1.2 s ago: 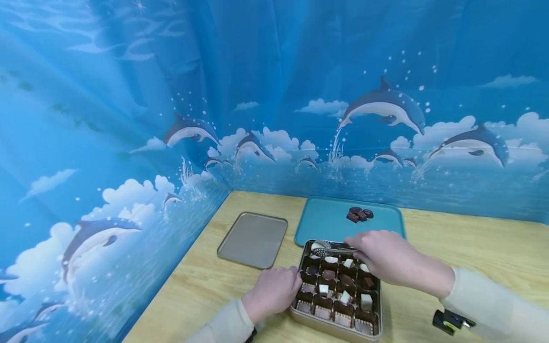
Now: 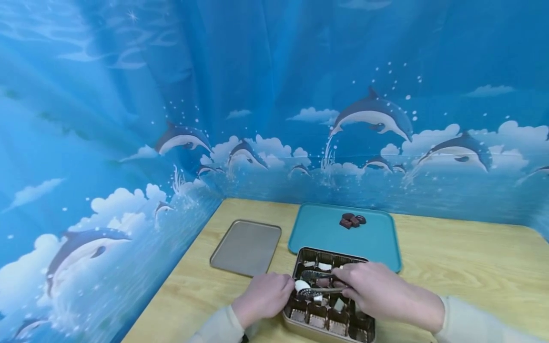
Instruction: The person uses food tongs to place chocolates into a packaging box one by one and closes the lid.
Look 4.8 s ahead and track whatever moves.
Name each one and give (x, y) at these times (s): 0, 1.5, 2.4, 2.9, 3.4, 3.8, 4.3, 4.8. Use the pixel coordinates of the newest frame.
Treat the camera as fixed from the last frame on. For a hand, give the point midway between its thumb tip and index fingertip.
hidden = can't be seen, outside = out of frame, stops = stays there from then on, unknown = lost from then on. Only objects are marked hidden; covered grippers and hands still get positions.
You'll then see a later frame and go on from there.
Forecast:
metal food tongs: (331, 283) (379, 224) (379, 227) (389, 233) (396, 265) (403, 298) (401, 322) (400, 310)
brown chocolate piece: (354, 222) (354, 222) (355, 223) (359, 223) (359, 258) (361, 289) (358, 315) (357, 331)
right hand: (337, 284) (381, 231) (380, 232) (392, 235) (402, 270) (410, 304) (410, 330) (405, 315)

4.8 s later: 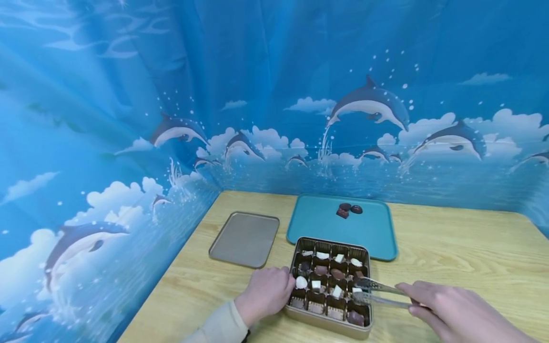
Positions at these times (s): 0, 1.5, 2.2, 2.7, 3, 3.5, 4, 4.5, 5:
metal food tongs: (396, 296) (385, 216) (378, 214) (380, 218) (384, 221) (386, 234) (376, 266) (373, 298) (373, 307)
dark oval chocolate: (356, 209) (356, 209) (356, 211) (357, 215) (358, 217) (353, 229) (336, 263) (333, 294) (332, 311)
right hand: (402, 301) (386, 219) (380, 219) (384, 220) (387, 223) (390, 235) (384, 268) (381, 302) (382, 312)

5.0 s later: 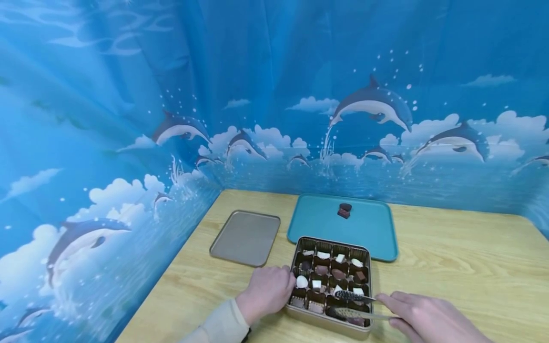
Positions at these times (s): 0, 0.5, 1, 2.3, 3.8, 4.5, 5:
metal food tongs: (374, 308) (373, 269) (373, 227) (366, 219) (374, 233) (358, 276) (351, 301)
ridged rectangular brown chocolate: (344, 213) (344, 213) (344, 213) (342, 215) (341, 227) (321, 273) (314, 299)
right hand: (383, 313) (380, 271) (377, 229) (368, 221) (380, 234) (365, 278) (360, 304)

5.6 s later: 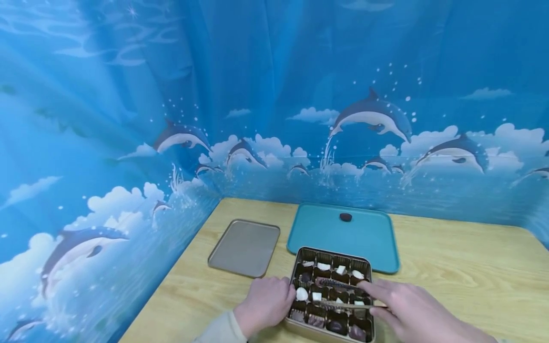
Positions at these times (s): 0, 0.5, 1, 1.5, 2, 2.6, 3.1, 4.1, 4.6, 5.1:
metal food tongs: (356, 297) (368, 246) (371, 223) (367, 219) (365, 219) (368, 221) (367, 228) (335, 292) (327, 304) (325, 305)
rounded brown chocolate: (346, 217) (346, 217) (346, 217) (346, 217) (344, 217) (347, 217) (342, 225) (304, 292) (296, 307) (294, 311)
right hand: (363, 301) (368, 247) (373, 226) (367, 220) (368, 222) (371, 224) (368, 231) (341, 293) (330, 306) (328, 305)

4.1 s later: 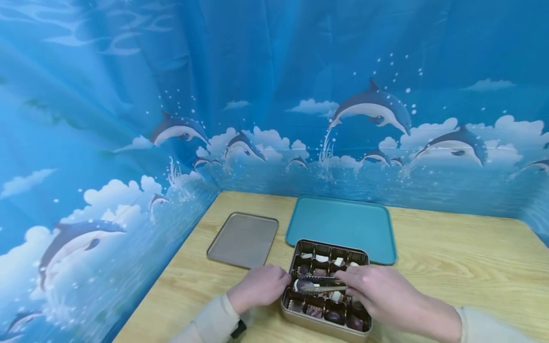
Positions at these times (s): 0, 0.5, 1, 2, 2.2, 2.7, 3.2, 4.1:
metal food tongs: (333, 284) (325, 298) (323, 297) (338, 284) (348, 275) (383, 250) (387, 244) (383, 241)
rounded brown chocolate: (303, 285) (294, 299) (293, 303) stops
right hand: (339, 285) (328, 298) (326, 297) (343, 285) (356, 277) (385, 252) (391, 246) (387, 245)

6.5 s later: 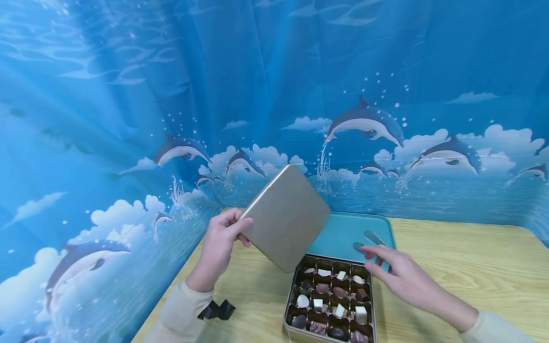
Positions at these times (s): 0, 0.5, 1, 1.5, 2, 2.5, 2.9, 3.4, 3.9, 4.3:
square metal box lid: (285, 218) (312, 245) (327, 268) (331, 292) stops
left hand: (250, 224) (265, 244) (288, 285) (288, 316) (290, 322) (291, 322) (292, 323) (293, 316) (306, 268) (307, 268)
right hand: (360, 256) (346, 268) (364, 273) (370, 290) (370, 297) (370, 295) (371, 312) (372, 316) (357, 276) (354, 273)

